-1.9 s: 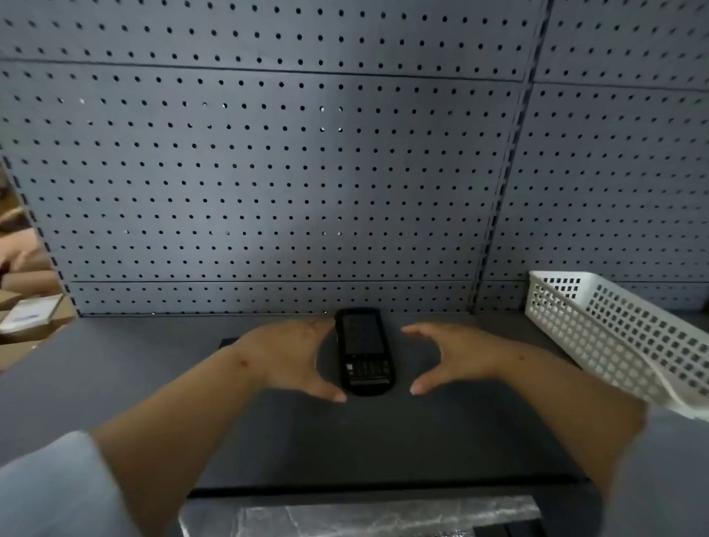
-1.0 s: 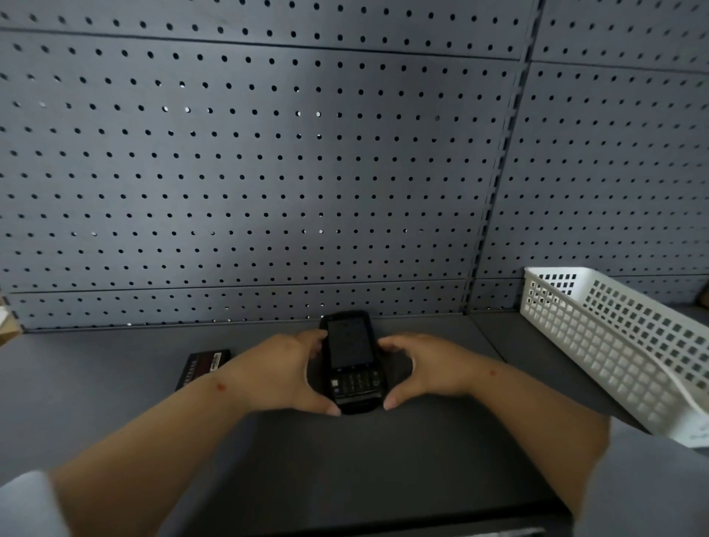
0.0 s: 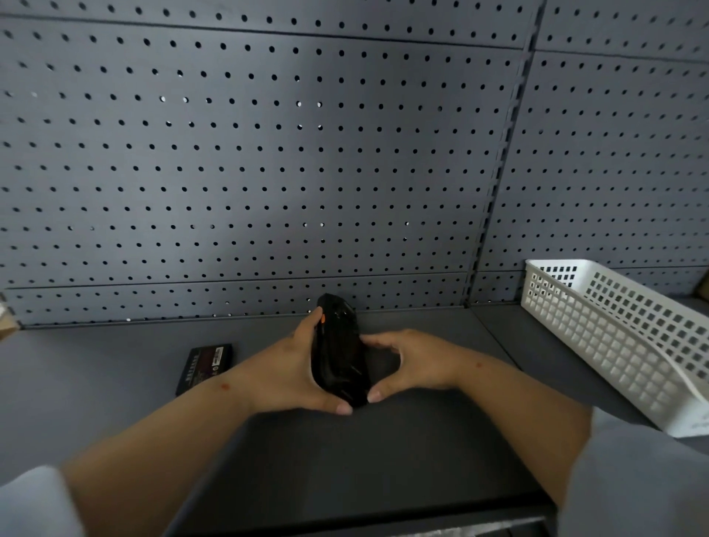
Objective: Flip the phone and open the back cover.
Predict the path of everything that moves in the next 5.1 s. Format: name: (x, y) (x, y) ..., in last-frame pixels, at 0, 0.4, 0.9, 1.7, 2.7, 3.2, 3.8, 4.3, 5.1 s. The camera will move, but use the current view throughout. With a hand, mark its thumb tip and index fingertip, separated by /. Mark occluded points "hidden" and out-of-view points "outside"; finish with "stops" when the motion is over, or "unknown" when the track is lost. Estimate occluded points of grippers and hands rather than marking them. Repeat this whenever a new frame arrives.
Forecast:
black handheld phone: (341, 351) (346, 360) stops
left hand: (351, 411)/(326, 299) (349, 427)/(327, 325) (347, 423)/(329, 329) (344, 421)/(327, 331) (343, 422)/(329, 329) (350, 422)/(329, 329) (323, 343)/(327, 309) (325, 332)/(332, 314) (328, 330)/(327, 320)
right hand: (363, 399)/(352, 334) (372, 396)/(365, 326) (378, 398)/(367, 328) (363, 327)/(363, 324) (360, 325)/(363, 324) (356, 319)/(376, 330) (365, 413)/(369, 330) stops

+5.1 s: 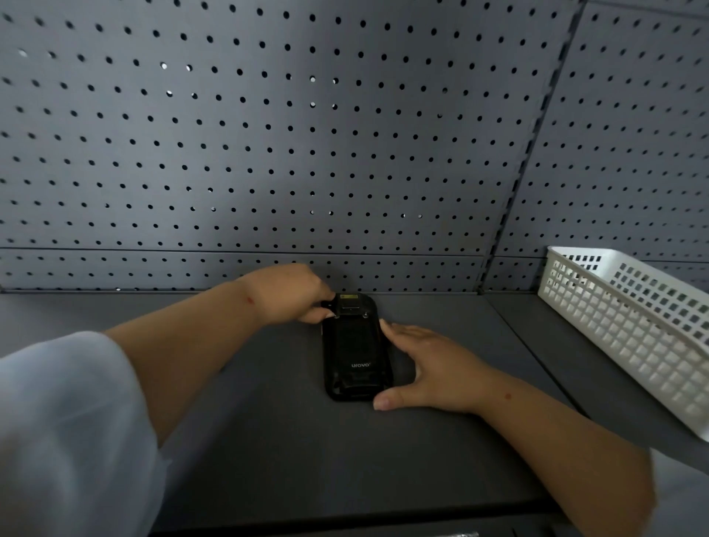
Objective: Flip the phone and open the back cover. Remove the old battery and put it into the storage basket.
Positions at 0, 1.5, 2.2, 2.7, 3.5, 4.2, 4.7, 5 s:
black phone back cover: (358, 351) (358, 351) (358, 351) (356, 345) (472, 356) (479, 358) stops
left hand: (333, 309)/(332, 300) (335, 302)/(330, 299) (370, 407)/(330, 305) (370, 399)/(337, 305) stops
right hand: (369, 405)/(376, 313) (370, 404)/(377, 312) (361, 326)/(354, 304) (347, 303)/(355, 308) (460, 329)/(458, 325) (356, 365)/(365, 317) (359, 350)/(368, 331) (364, 332)/(366, 341)

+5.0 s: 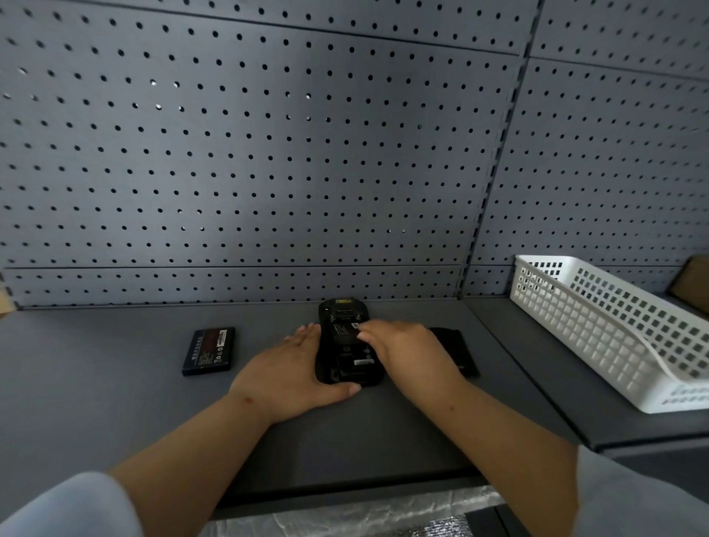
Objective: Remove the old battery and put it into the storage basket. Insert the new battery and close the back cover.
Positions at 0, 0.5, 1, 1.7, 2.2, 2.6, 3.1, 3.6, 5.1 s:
black battery with label: (349, 333) (346, 333) (383, 317) (640, 262) (666, 304) (651, 328) (666, 338) (665, 344) hidden
left hand: (362, 386)/(331, 314) (362, 382)/(330, 315) (367, 393)/(328, 310) (525, 316)/(457, 264) (577, 318)/(509, 270) (547, 320)/(499, 272) (529, 318)/(476, 271) (472, 323)/(413, 274) (233, 357)/(198, 350)
right hand: (358, 332)/(360, 341) (324, 339)/(358, 322) (373, 319)/(396, 303) (617, 272)/(632, 262) (631, 306)/(635, 315) (612, 328)/(629, 330) (618, 324)/(638, 330) (594, 259)/(609, 226) (319, 351)/(340, 280)

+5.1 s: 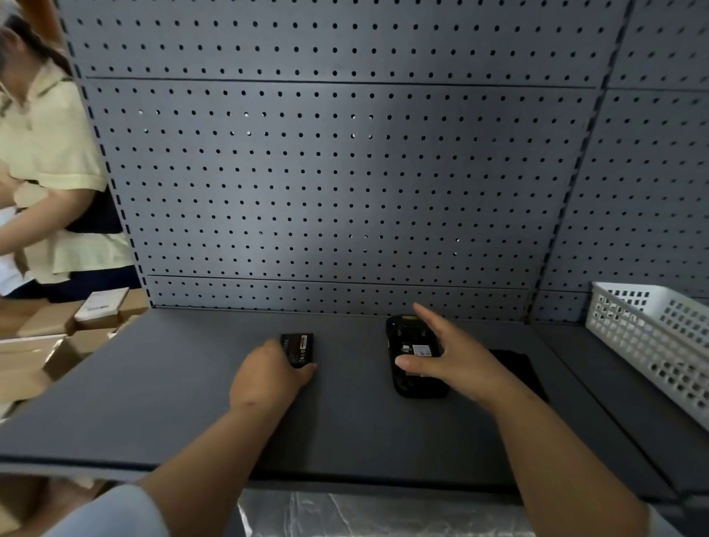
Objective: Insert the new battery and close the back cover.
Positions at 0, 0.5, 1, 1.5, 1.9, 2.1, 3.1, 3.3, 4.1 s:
black battery with label: (295, 351) (368, 337) (422, 341) (421, 344) (420, 348) stops
left hand: (314, 360)/(285, 351) (377, 342)/(355, 354) (440, 345)/(417, 351) (426, 336)/(419, 346) (410, 348)/(408, 339) (407, 351)/(401, 330) (404, 366)/(409, 338) (406, 366)/(412, 341) (425, 378)/(425, 370)
right hand: (392, 361)/(410, 298) (424, 348)/(430, 305) (434, 365)/(432, 332) (431, 351)/(423, 334) (429, 349)/(425, 329) (429, 354)/(427, 331) (426, 370)/(423, 339) (425, 373)/(421, 344) (429, 350)/(420, 362)

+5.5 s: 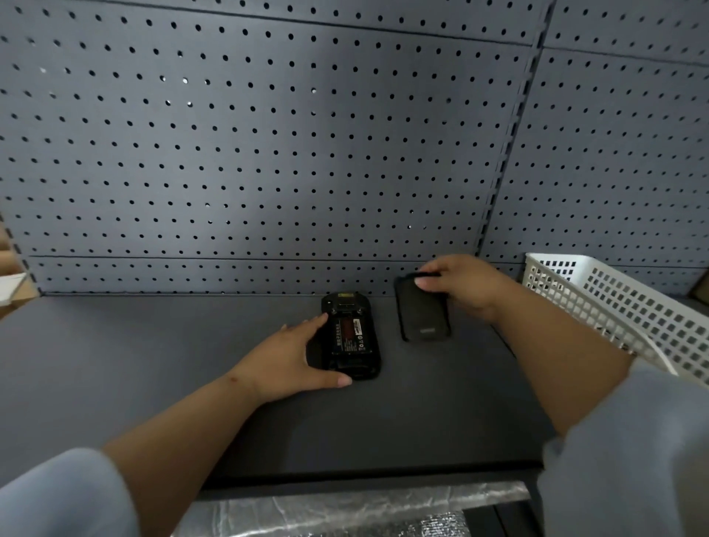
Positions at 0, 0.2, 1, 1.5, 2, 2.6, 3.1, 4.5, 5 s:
black phone back cover: (422, 308) (368, 305) (354, 329) (352, 337) stops
left hand: (351, 377)/(331, 304) (351, 377)/(333, 305) (352, 378)/(337, 295) (352, 377)/(344, 302) (351, 375)/(347, 311) (351, 375)/(345, 313) (350, 376)/(345, 314) (345, 382)/(341, 306) (345, 381)/(338, 310)
right hand: (415, 281)/(412, 278) (367, 281)/(365, 277) (346, 306)/(347, 300) (344, 314)/(346, 307) (344, 318)/(354, 276) (348, 319)/(357, 297) (347, 321)/(362, 302) (356, 357)/(361, 305) (358, 356)/(361, 305)

